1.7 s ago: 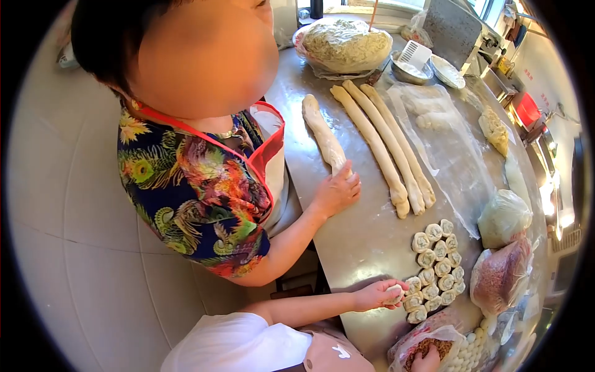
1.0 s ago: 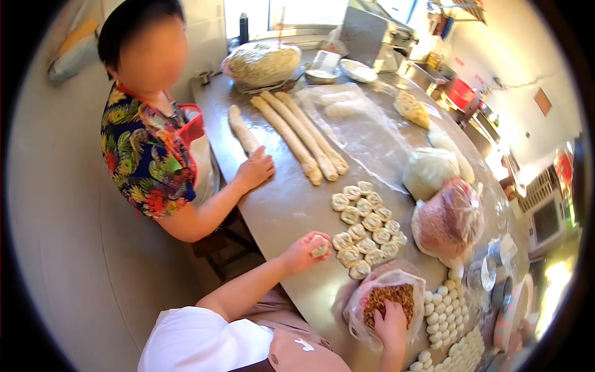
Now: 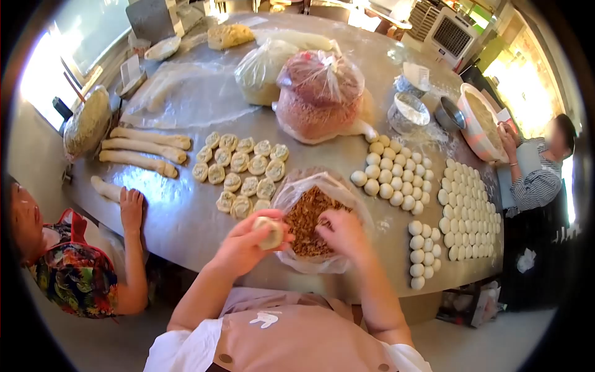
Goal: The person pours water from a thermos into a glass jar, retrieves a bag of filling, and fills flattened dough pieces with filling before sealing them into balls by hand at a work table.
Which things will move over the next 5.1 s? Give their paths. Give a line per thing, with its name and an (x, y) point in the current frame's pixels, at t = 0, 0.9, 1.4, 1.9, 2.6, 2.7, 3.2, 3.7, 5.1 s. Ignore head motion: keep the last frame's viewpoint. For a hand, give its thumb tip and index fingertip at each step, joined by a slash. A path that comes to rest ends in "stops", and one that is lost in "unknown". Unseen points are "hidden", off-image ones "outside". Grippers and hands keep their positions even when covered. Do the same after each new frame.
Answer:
dough piece for a filled ball: (268, 232) (317, 231) (315, 223) (318, 229) (318, 239) (318, 233) (319, 224) (313, 228) (322, 228)
left hand: (266, 225)/(277, 212) (320, 222)/(326, 217) (315, 217)/(320, 211) (318, 222)/(328, 214) (321, 228)/(333, 222) (324, 232)/(332, 225) (309, 218)/(326, 207) (322, 228)/(332, 216) (331, 218)/(342, 213)
right hand: (320, 227)/(324, 218) (327, 233)/(325, 217) (334, 226)/(338, 209) (308, 247)/(325, 210) (318, 242)/(319, 222) (316, 240)/(317, 222) (338, 228)/(326, 204) (320, 227)/(316, 217) (367, 221)/(355, 183)

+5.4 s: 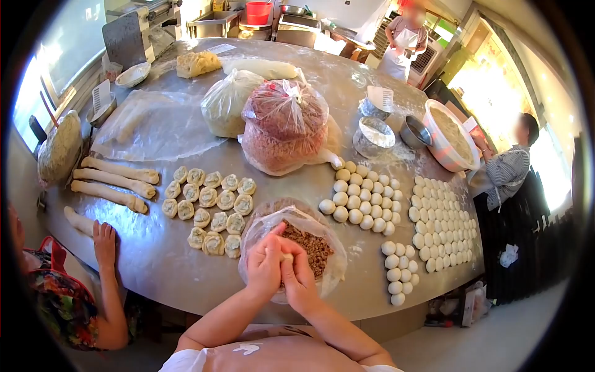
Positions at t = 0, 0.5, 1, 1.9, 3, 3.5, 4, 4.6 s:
dough piece for a filled ball: (285, 263) (282, 269) (283, 271) hidden (260, 285) (240, 281) (224, 266) (244, 272)
left hand: (266, 233)/(283, 247) (279, 260)/(289, 241) (277, 278)/(287, 235) (287, 287)/(285, 276) (239, 259)/(258, 284) (241, 263)/(253, 260) (204, 253)/(229, 252) (235, 275)/(246, 267)
right hand: (286, 261)/(285, 241) (297, 262)/(283, 253) (307, 261)/(281, 254) (271, 281)/(273, 276) (337, 272)/(339, 265) (353, 253)/(352, 245) (227, 267)/(232, 243) (271, 256)/(252, 245)

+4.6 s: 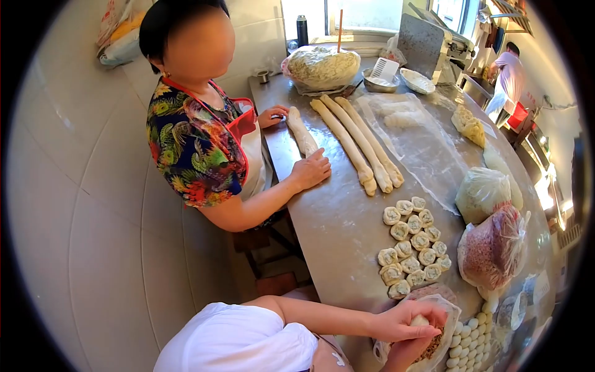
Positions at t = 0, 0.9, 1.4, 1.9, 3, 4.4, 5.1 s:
dough piece for a filled ball: (419, 325) (430, 361) outside outside stops
dough piece for a filled ball: (388, 257) (388, 257) (388, 257) (388, 257) (390, 263) (424, 328) (427, 341)
left hand: (434, 328)/(437, 328) (436, 331)/(443, 327) (424, 309)/(427, 308) (406, 293)/(413, 290) (398, 260)/(402, 254) (432, 323)/(435, 324) (430, 342)/(435, 340)
right hand: (435, 331)/(429, 310) (455, 363)/(431, 350) outside outside (407, 341)/(428, 332) (433, 342)/(441, 336) (428, 348)/(438, 336)

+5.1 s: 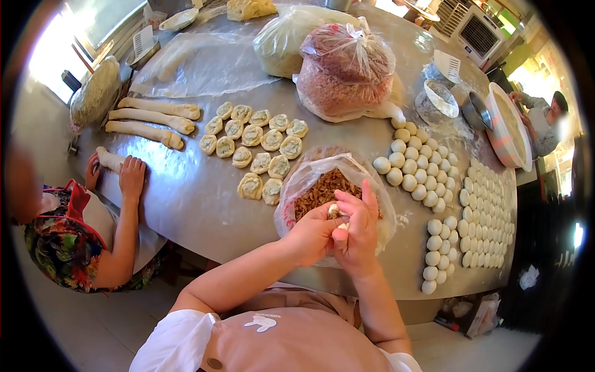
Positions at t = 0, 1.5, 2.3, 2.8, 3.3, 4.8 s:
dough piece for a filled ball: (338, 219) (337, 209) (335, 210) (323, 215) (319, 217) (454, 285)
left hand: (346, 216)/(352, 207) (343, 209)/(349, 196) (305, 198)/(326, 165) (338, 203)/(346, 201) (314, 203)/(336, 190) (351, 224)/(359, 219)
right hand: (332, 233)/(343, 205) (356, 205)/(350, 194) (352, 197)/(341, 201) (383, 203)/(356, 165) (336, 218)/(318, 215) (465, 277)/(457, 285)

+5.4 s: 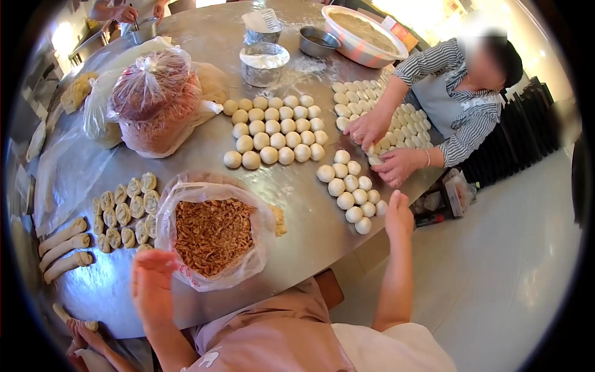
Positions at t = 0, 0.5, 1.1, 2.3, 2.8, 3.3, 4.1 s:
dough piece for a filled ball: (144, 249) (144, 249) (127, 270) (198, 250) (189, 241) (190, 248) (204, 229)
left hand: (139, 269)/(152, 254) (147, 270)/(132, 268) (123, 269)/(122, 256) (185, 238)/(196, 231) (185, 234)/(195, 222) (178, 238)/(189, 229) (182, 232)/(199, 211)
right hand: (395, 191)/(395, 197) (209, 243)/(208, 224) (221, 246)/(229, 229) (209, 234)/(207, 218) (199, 250)/(189, 234) (203, 241)/(196, 213) (222, 211)/(202, 213)

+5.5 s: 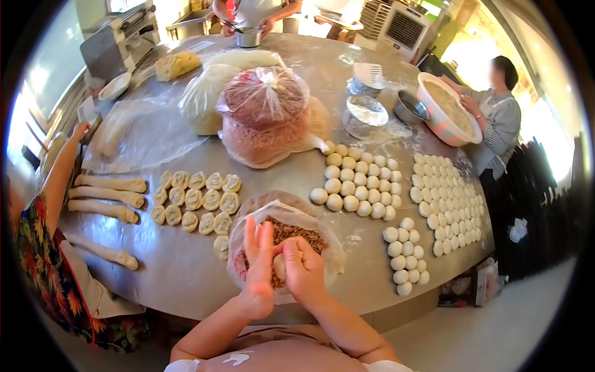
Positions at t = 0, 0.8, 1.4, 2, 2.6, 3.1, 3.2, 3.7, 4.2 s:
dough piece for a filled ball: (280, 266) (271, 275) (279, 272) (278, 280) (262, 264) (261, 277) (279, 273) (438, 268) (429, 264)
left hand: (262, 285)/(270, 226) (296, 300)/(298, 251) (285, 275)/(288, 260) (291, 269)/(297, 268) (227, 233)/(251, 256) (256, 258)/(276, 270) (248, 263)/(277, 244) (234, 259)/(248, 253) (225, 270)/(241, 260)
right hand: (290, 245)/(281, 242) (257, 266)/(273, 224) (275, 277)/(280, 266) (372, 248)/(372, 244) (299, 273)/(302, 253) (264, 275)/(263, 259) (293, 266)/(280, 260) (441, 260)/(442, 268) (445, 252)/(442, 258)

